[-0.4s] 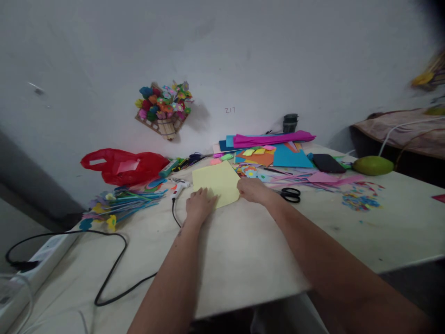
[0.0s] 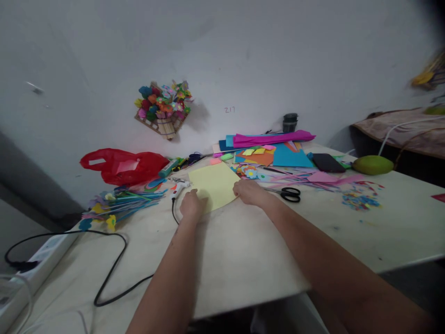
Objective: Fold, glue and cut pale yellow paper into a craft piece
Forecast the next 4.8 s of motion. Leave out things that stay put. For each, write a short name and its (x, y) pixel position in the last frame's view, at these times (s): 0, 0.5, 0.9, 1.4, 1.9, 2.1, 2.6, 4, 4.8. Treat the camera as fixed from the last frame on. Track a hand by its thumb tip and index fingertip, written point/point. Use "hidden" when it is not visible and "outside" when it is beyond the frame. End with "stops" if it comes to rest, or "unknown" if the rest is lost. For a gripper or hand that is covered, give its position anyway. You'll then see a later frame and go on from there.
left hand: (205, 198)/(197, 191) (200, 193)/(197, 189) (222, 201)/(218, 195) (222, 204)/(221, 203) (221, 204)/(220, 204) (220, 203)/(220, 205) (220, 203)/(219, 204) (212, 207)/(210, 208) (212, 207)/(207, 199)
right hand: (242, 193)/(237, 196) (234, 199)/(231, 202) (231, 199)/(230, 201) (229, 201)/(227, 201) (228, 203)/(228, 202) (229, 201)/(229, 201) (228, 199)/(229, 200) (218, 203)/(223, 202) (217, 202)/(218, 189)

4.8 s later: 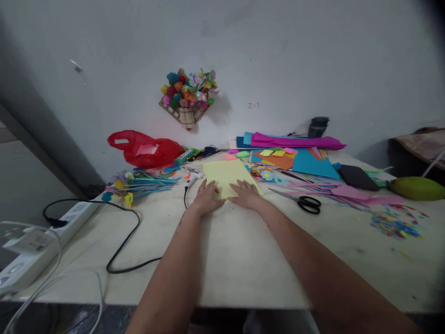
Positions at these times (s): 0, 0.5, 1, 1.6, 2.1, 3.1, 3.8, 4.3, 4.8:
left hand: (223, 202)/(219, 193) (224, 201)/(220, 189) (212, 190)/(212, 187) (212, 200)/(209, 199) (210, 201)/(208, 200) (211, 202)/(207, 203) (210, 203)/(205, 205) stops
right hand: (229, 198)/(230, 185) (227, 198)/(225, 186) (229, 201)/(218, 192) stops

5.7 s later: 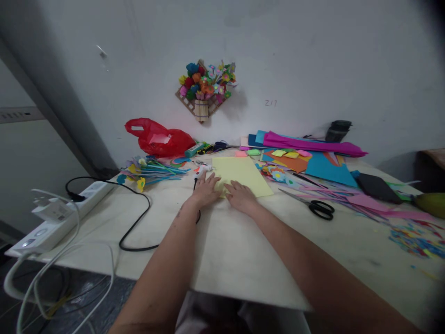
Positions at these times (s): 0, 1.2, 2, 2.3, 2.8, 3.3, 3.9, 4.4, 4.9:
right hand: (228, 194)/(225, 185) (227, 194)/(224, 185) (227, 194)/(224, 185) (227, 195)/(224, 186) (229, 195)/(223, 187) (231, 201)/(221, 199) (223, 206)/(219, 200) (221, 205)/(217, 199) (216, 205)/(214, 198)

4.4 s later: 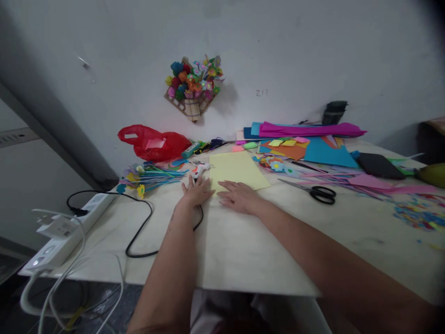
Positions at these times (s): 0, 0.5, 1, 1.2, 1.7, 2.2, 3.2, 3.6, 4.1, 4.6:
left hand: (214, 191)/(209, 179) (213, 188)/(211, 180) (213, 187)/(211, 180) (215, 186)/(213, 179) (217, 187)/(214, 179) (227, 188)/(224, 178) (234, 191)/(235, 183) unknown
right hand: (221, 202)/(217, 196) (216, 203)/(214, 196) (227, 201)/(221, 195) (222, 204)/(218, 195) (236, 186)/(234, 176) (235, 184)/(236, 175) (244, 193)/(243, 192) stops

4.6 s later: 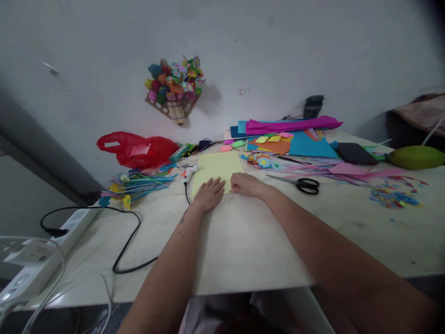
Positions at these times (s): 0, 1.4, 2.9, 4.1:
right hand: (233, 190)/(233, 190) (231, 191)/(235, 191) (237, 192)/(237, 191) (242, 192)/(244, 191)

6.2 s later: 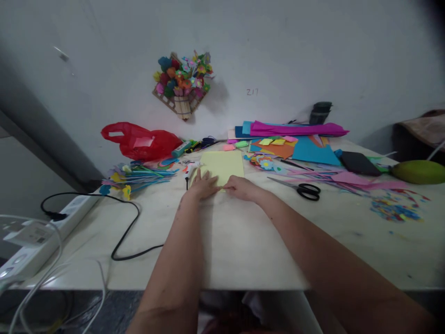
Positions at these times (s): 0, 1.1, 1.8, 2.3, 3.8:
right hand: (228, 190)/(224, 191) (233, 191)/(231, 187) (238, 180)/(241, 173) (233, 181)/(240, 169) unknown

